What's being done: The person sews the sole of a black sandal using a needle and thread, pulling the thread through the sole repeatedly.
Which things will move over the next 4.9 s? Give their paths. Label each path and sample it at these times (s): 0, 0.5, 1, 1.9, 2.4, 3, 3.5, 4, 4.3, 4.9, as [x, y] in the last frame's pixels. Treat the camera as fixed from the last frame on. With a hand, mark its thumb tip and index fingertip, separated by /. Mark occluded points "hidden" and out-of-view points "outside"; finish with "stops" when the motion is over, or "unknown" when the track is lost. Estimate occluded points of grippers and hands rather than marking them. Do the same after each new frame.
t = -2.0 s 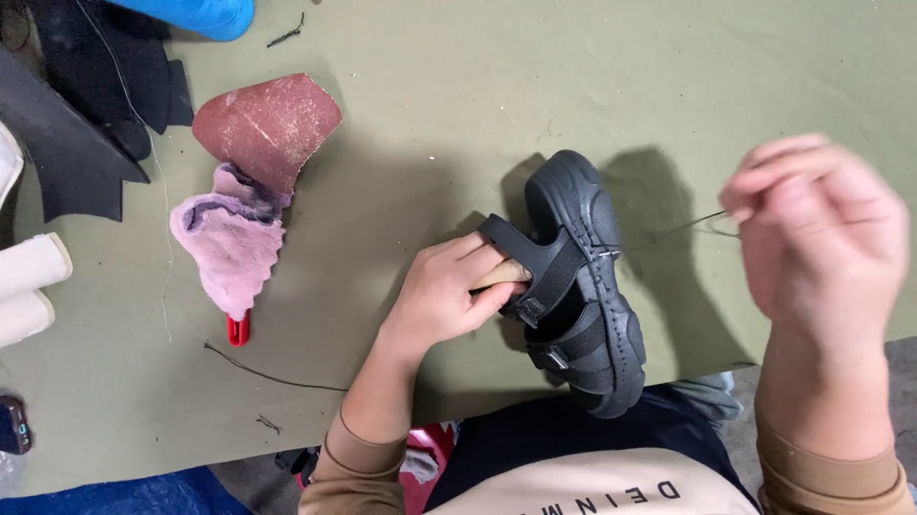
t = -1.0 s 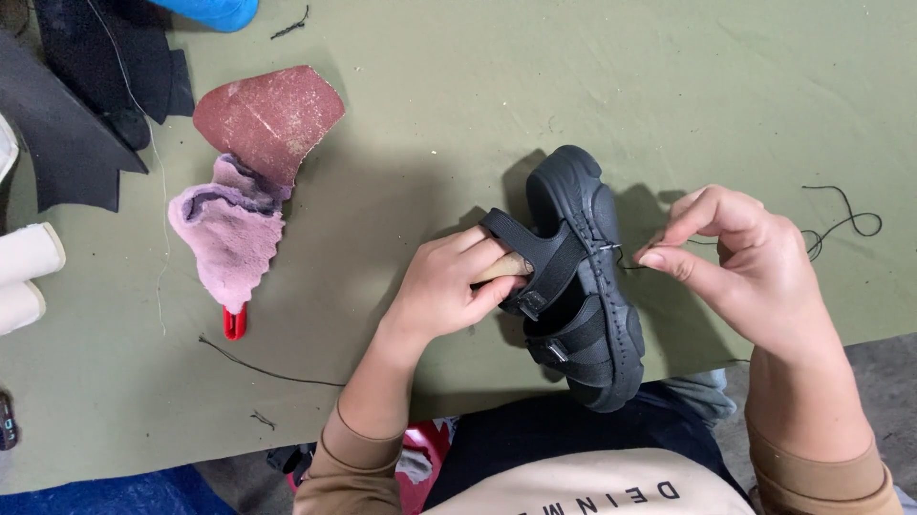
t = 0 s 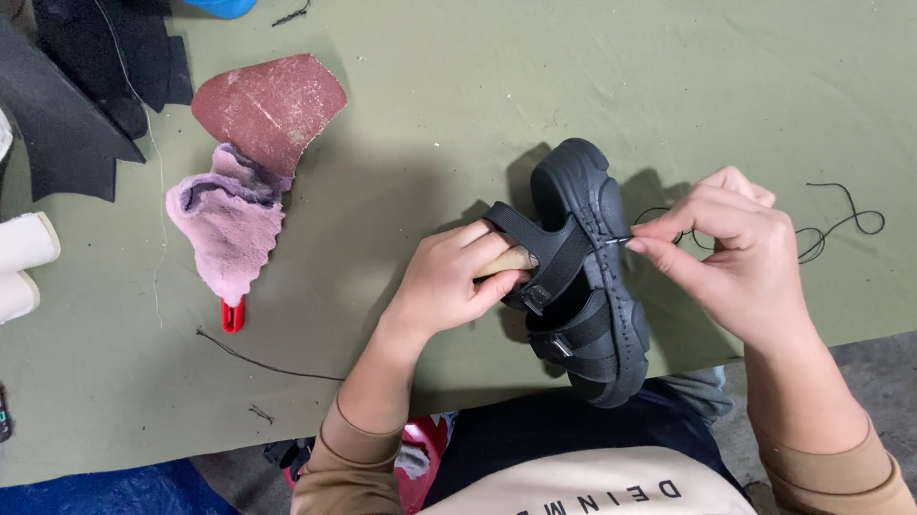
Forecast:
black sandal: [580, 269] [584, 267] [618, 240] [598, 209] [596, 216] [595, 222] [591, 220] [600, 224] [605, 219] [624, 202]
wooden-handled sewing awl: [514, 259] [524, 264] [564, 276] [558, 255] [554, 261] [554, 277] [543, 261] [545, 263] [546, 262] [552, 252]
black thread: [633, 236] [636, 220] [860, 208] stops
left hand: [513, 269]/[521, 239] [524, 279]/[523, 267] [572, 287]/[555, 306] [556, 263]/[564, 284] [559, 275]/[557, 295] [550, 275]/[565, 306] [556, 283]/[527, 254] [558, 282]/[534, 253] [558, 280]/[533, 239] [560, 266]/[546, 232]
right hand: [629, 242]/[641, 246] [639, 236]/[637, 236] [639, 261]/[633, 192] [626, 216]/[625, 165] [620, 214]/[624, 162] [613, 214]/[619, 167] [613, 217]/[618, 163] [633, 236]/[611, 161] [638, 233]/[619, 161] [644, 200]/[648, 144]

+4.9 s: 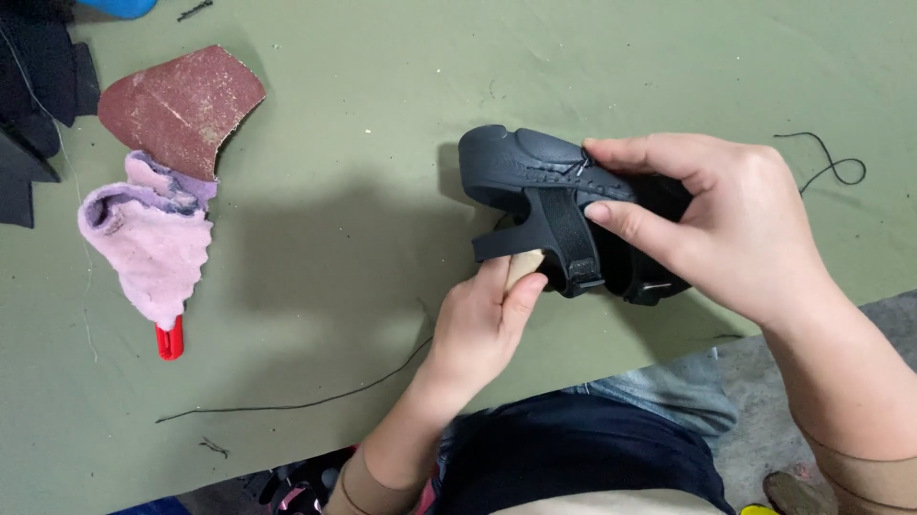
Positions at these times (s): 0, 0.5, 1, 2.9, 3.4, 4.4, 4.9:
black sandal: [580, 212] [624, 256] [622, 250] [650, 233] [649, 233] [645, 230] [656, 228]
wooden-handled sewing awl: [524, 265] [526, 286] [542, 287] [557, 240] [551, 242] [553, 241] [563, 236]
black thread: [831, 164] [624, 197] [651, 180] [734, 222] [783, 235] [689, 183] [768, 137]
left hand: [533, 279]/[518, 246] [528, 306]/[544, 301] [549, 304]/[546, 307] [552, 246]/[532, 253] [551, 248]/[529, 253] [548, 254]/[540, 239] [568, 252]/[551, 234]
right hand: [599, 208]/[597, 153] [643, 219]/[614, 155] [665, 190]/[674, 190] [780, 69]/[719, 90] [846, 105]/[804, 25] [696, 186]/[700, 210] unknown

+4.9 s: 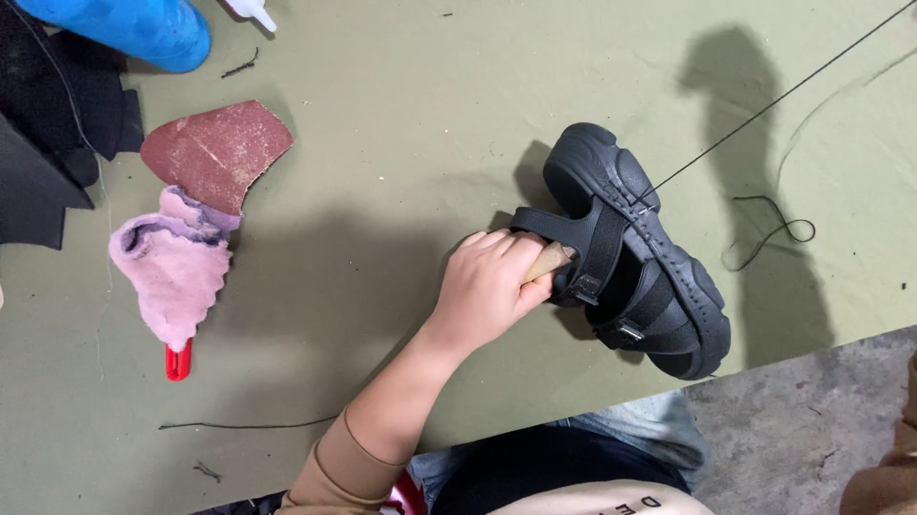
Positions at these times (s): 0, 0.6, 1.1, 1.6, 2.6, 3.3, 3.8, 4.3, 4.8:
black sandal: [629, 253] [635, 247] [636, 248] [635, 247] [634, 248] [636, 248] [636, 245] [623, 236] [623, 233]
wooden-handled sewing awl: [549, 259] [555, 253] [554, 251] [554, 252] [555, 251] stops
black thread: [719, 182] [797, 142] [673, 203] [664, 205] [677, 187] [704, 182] [750, 223] stops

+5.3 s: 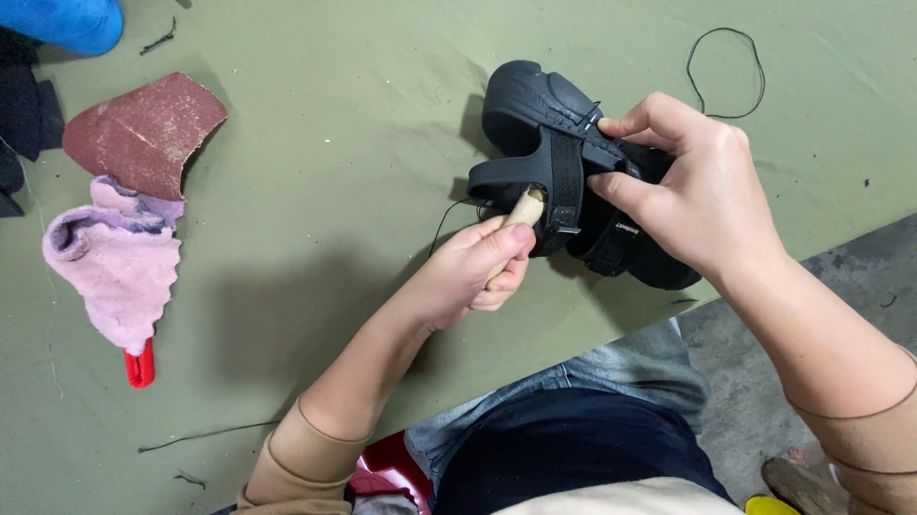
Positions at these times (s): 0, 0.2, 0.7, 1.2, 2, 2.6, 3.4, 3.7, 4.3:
black sandal: [576, 172] [576, 172] [563, 175] [549, 187] [542, 187] [533, 204] stops
wooden-handled sewing awl: [524, 213] [521, 213] [519, 224] [516, 254] [512, 254] [499, 272] [504, 267] [496, 255] [496, 259]
black thread: [696, 86] [696, 86] [696, 86] [696, 86] [696, 86] [696, 86] [696, 86] [606, 152] [607, 133]
left hand: [529, 231]/[510, 260] [528, 234]/[493, 248] [525, 240]/[514, 265] [505, 256]/[519, 290] [504, 262]/[522, 294] [509, 244]/[531, 272] [493, 259]/[527, 285] [511, 269]/[488, 255] [511, 274]/[492, 260]
right hand: [597, 183]/[614, 148] [600, 182]/[612, 146] [587, 181]/[595, 148] [575, 190]/[580, 153] [568, 191]/[573, 153] [574, 213]/[572, 170] [557, 203]/[565, 166] [557, 216]/[601, 127] [554, 212]/[625, 108]

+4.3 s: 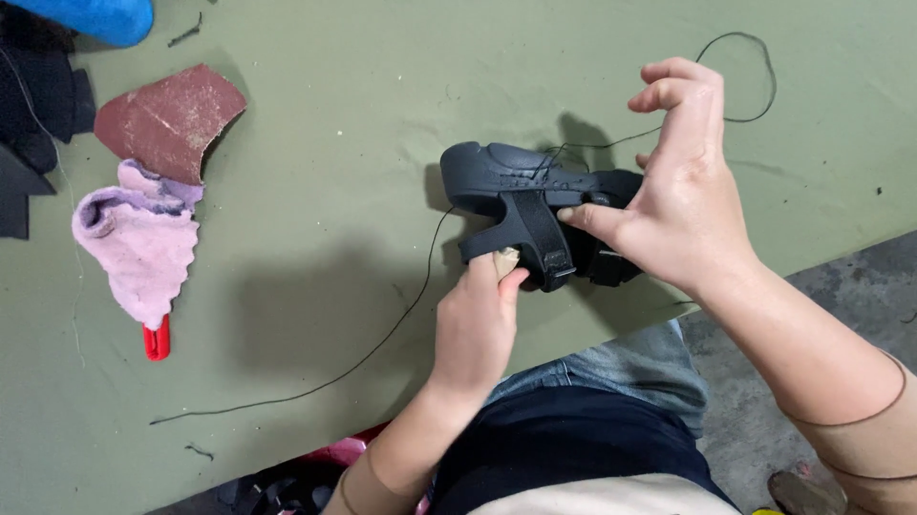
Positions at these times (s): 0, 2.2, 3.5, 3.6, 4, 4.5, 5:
black sandal: [539, 212] [531, 212] [518, 107] [519, 106] [498, 95] [570, 125] [576, 129]
wooden-handled sewing awl: [506, 262] [509, 284] [527, 165] [528, 153] [501, 140] [561, 158] [560, 169]
left hand: [520, 277]/[502, 262] [491, 281]/[523, 310] [518, 137]/[551, 153] [525, 143]/[539, 154] [517, 138]/[518, 142] [578, 169]/[546, 167] [562, 166]/[567, 185]
right hand: [565, 217]/[638, 117] [561, 221]/[636, 129] [559, 80]/[572, 47] [556, 80]/[573, 50] [542, 77]/[558, 52] [616, 110]/[633, 87] [615, 111]/[635, 95]

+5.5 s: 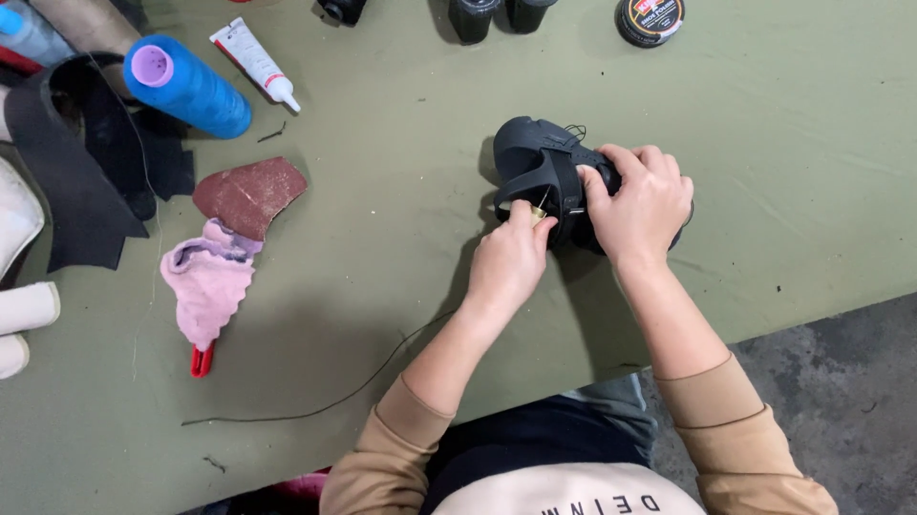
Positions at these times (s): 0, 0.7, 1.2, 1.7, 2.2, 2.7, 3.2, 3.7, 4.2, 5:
black sandal: [559, 179] [558, 197] [509, 238] [493, 227] [486, 224] stops
wooden-handled sewing awl: [537, 213] [519, 259] [442, 279] [456, 275] [457, 257] [458, 253] [450, 249] [457, 256] [452, 260] [453, 267]
left hand: [551, 222]/[534, 223] [523, 262]/[530, 276] [451, 288]/[441, 285] [456, 298]/[446, 261] [460, 278]/[446, 245] [462, 272]/[445, 239] [455, 270]/[437, 236] [457, 275]/[448, 243] [454, 278]/[446, 248] [454, 289]/[443, 251]
right hand: [580, 174]/[601, 159] [589, 171]/[597, 163] [533, 214]/[528, 209] [520, 204]/[514, 200] [514, 200]/[510, 197] stops

